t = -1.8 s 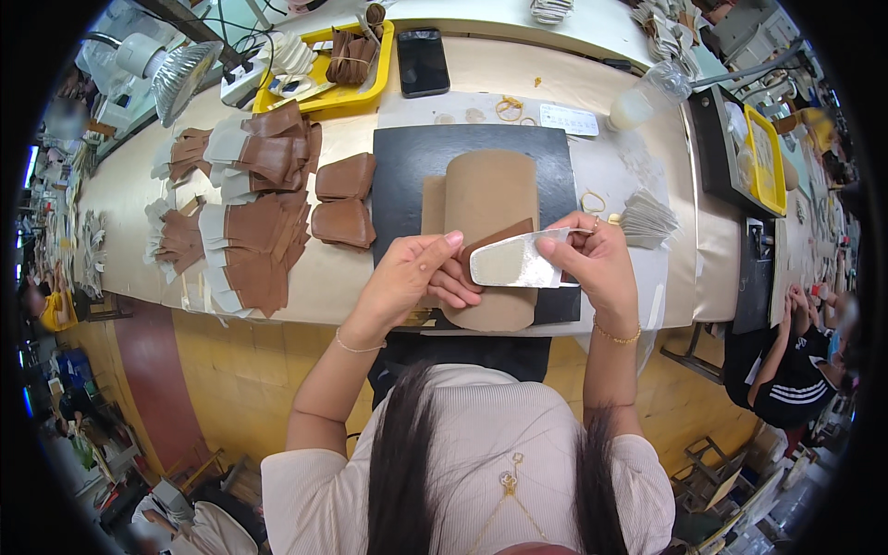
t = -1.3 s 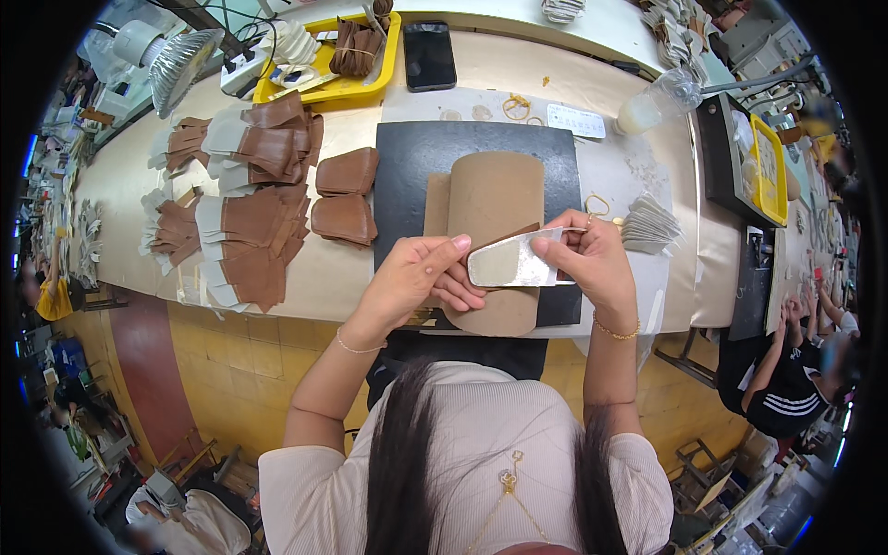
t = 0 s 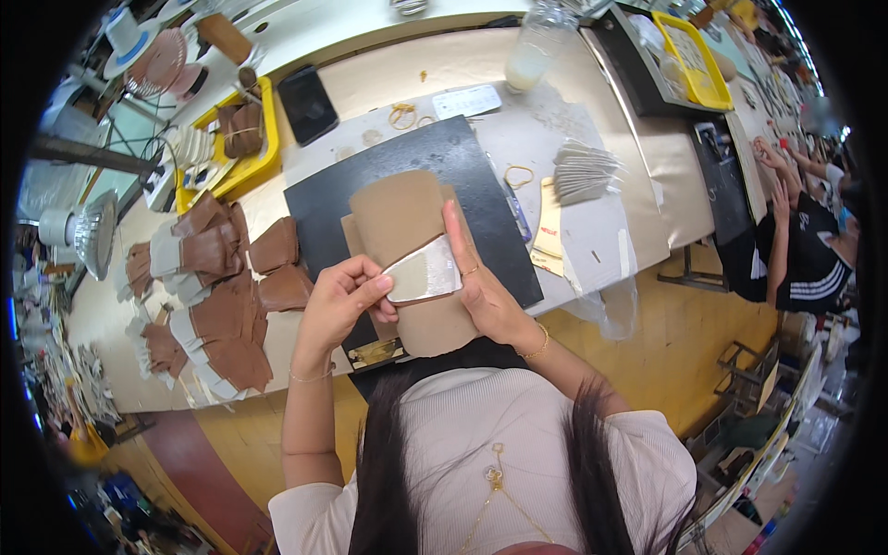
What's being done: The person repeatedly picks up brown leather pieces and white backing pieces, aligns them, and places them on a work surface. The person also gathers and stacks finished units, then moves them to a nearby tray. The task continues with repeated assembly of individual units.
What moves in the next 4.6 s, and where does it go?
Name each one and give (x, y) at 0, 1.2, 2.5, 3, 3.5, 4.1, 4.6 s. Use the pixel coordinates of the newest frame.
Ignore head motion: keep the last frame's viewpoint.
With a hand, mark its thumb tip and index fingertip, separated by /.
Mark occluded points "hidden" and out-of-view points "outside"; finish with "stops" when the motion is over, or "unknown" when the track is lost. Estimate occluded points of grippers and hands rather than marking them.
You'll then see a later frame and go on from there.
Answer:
white backing piece: (422, 272) (349, 178) stops
brown leather piece: (284, 287) (284, 287) (289, 298) (421, 297) (423, 298) (423, 304) (437, 295)
white backing piece: hidden (576, 180) (577, 216) (553, 198) (470, 266) (441, 296) (440, 292)
left hand: (388, 274)/(387, 284) (271, 280)/(260, 271) (264, 318)/(254, 315) (391, 289)/(385, 291) (385, 288)/(396, 305) (376, 280)/(410, 302) (404, 297)/(409, 303)
right hand: (466, 294)/(452, 213) (590, 201)/(588, 194) (582, 211)/(579, 199) (576, 198)/(582, 170) (489, 245)/(491, 230) (448, 277)/(454, 268) (453, 277)/(462, 254)

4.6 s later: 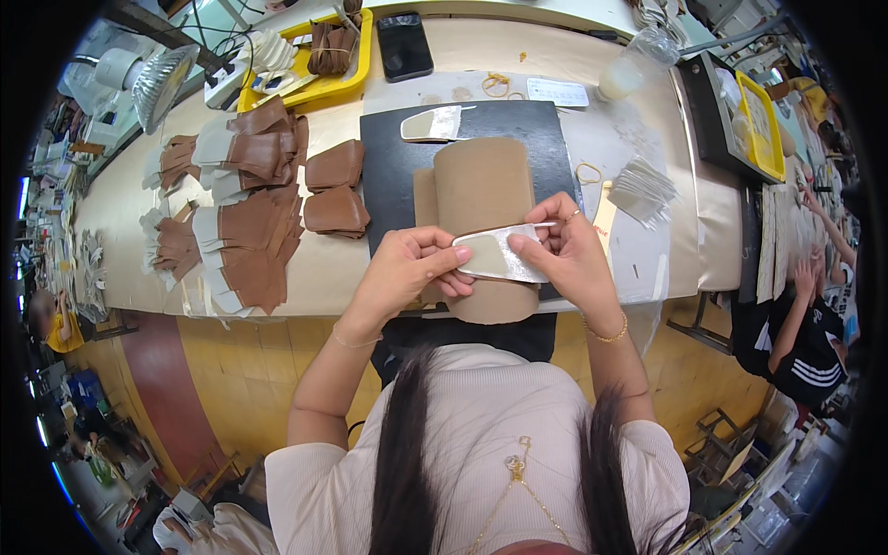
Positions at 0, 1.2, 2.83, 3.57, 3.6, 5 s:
white backing piece: (498, 254) (447, 165) (434, 122) stops
brown leather piece: (334, 164) (334, 164) (334, 164) (344, 170) (344, 169) (493, 237)
white backing piece: hidden hidden (631, 199) (636, 208) (636, 207) (502, 257)
left hand: (465, 247)/(465, 256) (400, 158)/(401, 175) (320, 171)/(310, 159) (322, 177)/(314, 175) (322, 179)/(315, 178) (445, 223)/(463, 263)
right hand: (516, 242)/(529, 224) (593, 245)/(612, 204) (646, 240)/(641, 200) (646, 220)/(647, 205) (645, 218)/(647, 203) (533, 241)/(544, 242)

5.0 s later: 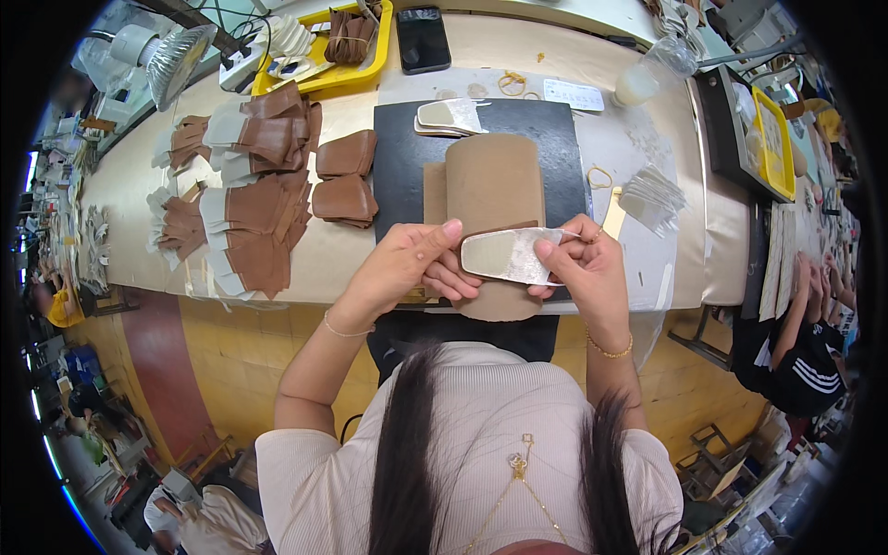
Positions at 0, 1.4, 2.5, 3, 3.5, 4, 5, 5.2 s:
white backing piece: (509, 255) (518, 237) (452, 111) stops
brown leather piece: (343, 197) (343, 197) (343, 197) (343, 197) (347, 199) (407, 223) (501, 282) (500, 282)
white backing piece: hidden hidden hidden (639, 224) (631, 244) (637, 207) (506, 268) (504, 269)
left hand: (454, 217)/(470, 259) (467, 253)/(458, 260) (386, 117)/(373, 119) (325, 196)/(317, 183) (329, 198)/(321, 193) (374, 233)/(365, 224) (460, 222)/(467, 263) (464, 230)/(467, 264)
right hand: (541, 240)/(552, 243) (479, 326)/(465, 243) (645, 221)/(652, 204) (648, 241)/(647, 223) (641, 254)/(641, 234) (642, 220)/(652, 199) (526, 251)/(528, 245) (522, 252)/(527, 247)

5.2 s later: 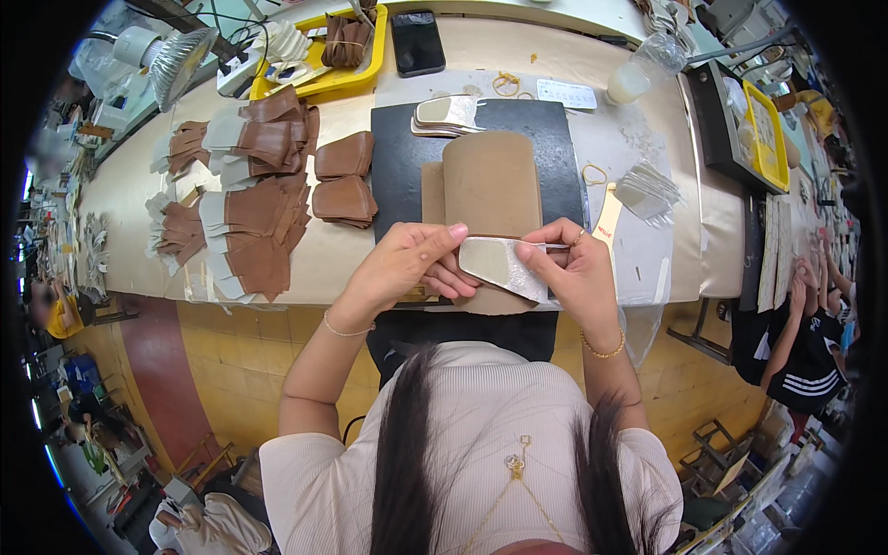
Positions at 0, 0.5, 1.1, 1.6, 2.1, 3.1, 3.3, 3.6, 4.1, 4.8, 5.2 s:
white backing piece: (502, 265) (499, 263) (490, 262) (444, 96) (447, 112) stops
brown leather piece: (344, 154) (344, 154) (344, 154) (344, 154) (344, 154) (344, 154) (349, 154) (352, 154) (510, 248) (496, 260) (496, 260)
white backing piece: hidden hidden hidden hidden hidden (638, 219) (622, 220) (607, 212) (625, 219) (507, 247) (504, 248)
left hand: (463, 226)/(466, 260) (468, 248)/(461, 260) (464, 250)/(455, 262) (407, 98)/(407, 117) (333, 142)/(324, 143) (326, 161)/(318, 147) (329, 161)/(323, 154) (336, 172)/(332, 166) (486, 229)/(471, 235) (466, 201)/(472, 245) (471, 206)/(474, 247)
right hand: (520, 247)/(524, 242) (524, 245)/(540, 215) (508, 319)/(518, 220) (642, 216)/(651, 193) (640, 213)/(645, 196) (642, 230)/(646, 218) (629, 231)/(636, 216) (618, 221)/(623, 205) (646, 226)/(643, 212) (531, 224)/(528, 226) unknown

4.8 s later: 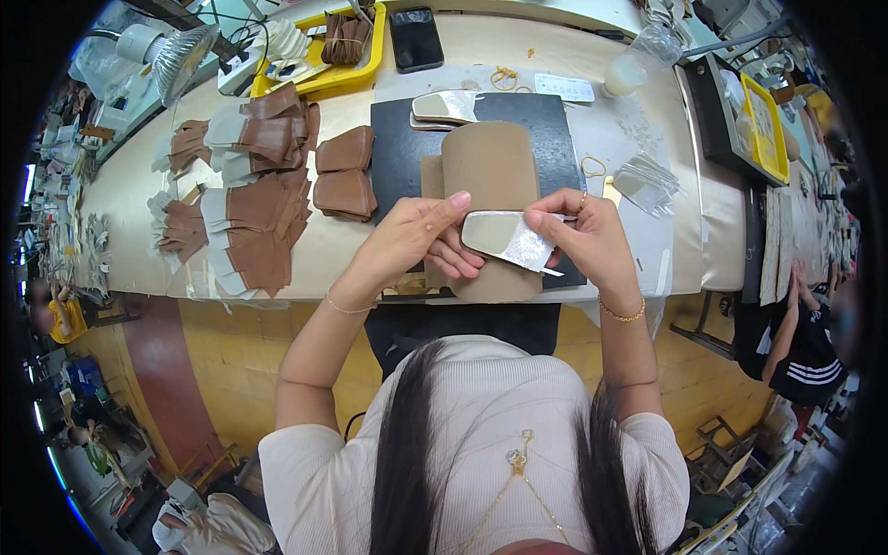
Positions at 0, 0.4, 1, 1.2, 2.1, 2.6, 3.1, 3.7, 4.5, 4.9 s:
white backing piece: (506, 237) (504, 238) (501, 239) (500, 237) (474, 122) (445, 105) stops
brown leather piece: (344, 148) (344, 148) (344, 148) (344, 148) (344, 148) (344, 148) (344, 148) (352, 148) (500, 231) (498, 229)
white backing piece: hidden hidden hidden hidden hidden hidden (639, 189) (642, 189) (511, 254) (505, 253)
left hand: (465, 190)/(471, 235) (470, 196)/(473, 237) (475, 229)/(464, 240) (470, 228)/(462, 239) (432, 125)/(423, 143) (369, 102)/(358, 107) (328, 152)/(323, 144) (341, 168)/(335, 166) (457, 208)/(463, 246) (459, 211)/(465, 250)

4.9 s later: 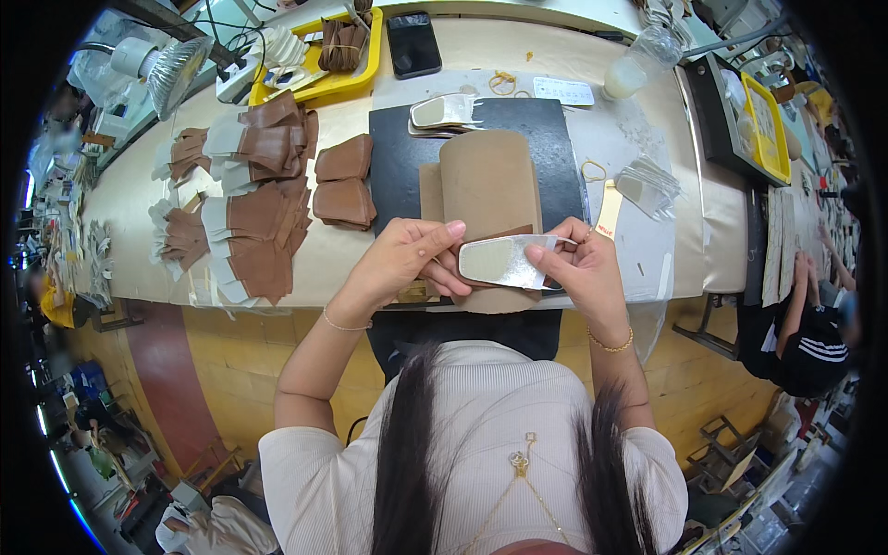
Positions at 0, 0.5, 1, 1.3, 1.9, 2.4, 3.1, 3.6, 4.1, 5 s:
white backing piece: (505, 261) (503, 260) (504, 258) (522, 238) (492, 249) (441, 108) stops
brown leather piece: (343, 201) (343, 201) (343, 201) (343, 201) (343, 201) (343, 201) (343, 201) (345, 201) (345, 201) (490, 275)
left hand: (458, 220)/(464, 259) (464, 243)/(462, 258) (465, 257)/(460, 258) (460, 252)/(461, 251) (450, 235)/(447, 242) (415, 98)/(406, 107) (322, 202)/(310, 194) (323, 202)/(314, 193) (323, 202)/(319, 194) (457, 237)/(451, 234)
right hand: (531, 247)/(542, 248) (527, 246)/(539, 247) (547, 244)/(571, 221) (467, 351)/(444, 268) (581, 240)/(587, 197) (644, 204)/(648, 183) (643, 215)/(646, 208) (643, 211)/(645, 205) (630, 214)/(633, 207) (640, 218)/(647, 199)

